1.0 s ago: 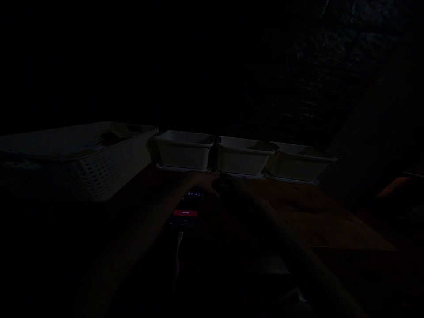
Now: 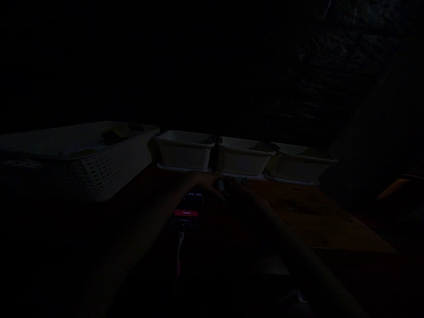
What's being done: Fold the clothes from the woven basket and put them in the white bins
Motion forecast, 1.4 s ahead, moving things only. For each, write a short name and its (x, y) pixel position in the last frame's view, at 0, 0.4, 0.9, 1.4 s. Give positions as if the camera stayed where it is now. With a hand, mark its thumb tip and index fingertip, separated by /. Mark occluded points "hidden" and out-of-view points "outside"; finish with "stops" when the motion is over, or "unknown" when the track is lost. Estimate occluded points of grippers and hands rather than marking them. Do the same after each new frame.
left hand: (218, 197)/(226, 181) (218, 188)/(223, 181) stops

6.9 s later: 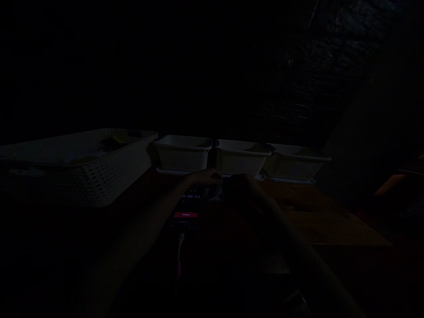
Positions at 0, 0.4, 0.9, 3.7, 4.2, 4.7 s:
left hand: (223, 183)/(222, 184) (222, 178)/(224, 181) (222, 176)/(223, 178) (212, 199)/(222, 183) stops
right hand: (233, 186)/(234, 186) (238, 184)/(231, 181) (233, 187)/(232, 181) (232, 186)/(232, 179) (224, 199)/(223, 183) (226, 197)/(225, 182)

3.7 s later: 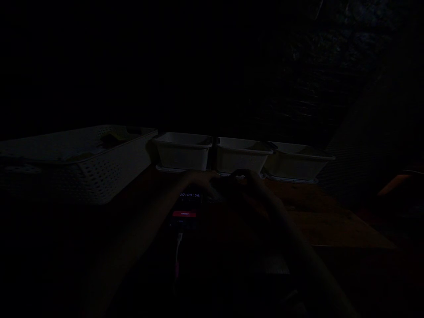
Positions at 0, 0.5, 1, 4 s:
left hand: (212, 198)/(223, 181) (212, 198)/(224, 184) (211, 198)/(222, 183) (210, 176)/(213, 177)
right hand: (232, 185)/(232, 178) (224, 198)/(224, 182) (226, 196)/(226, 181) (229, 208)/(227, 193)

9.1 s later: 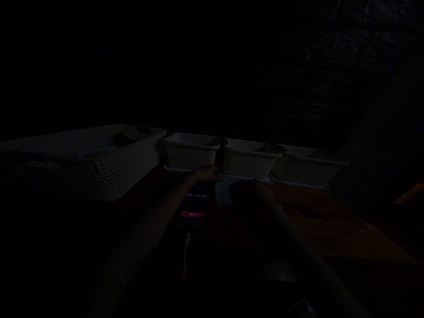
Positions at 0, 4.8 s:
left hand: (223, 181)/(221, 180) (231, 154)/(236, 150)

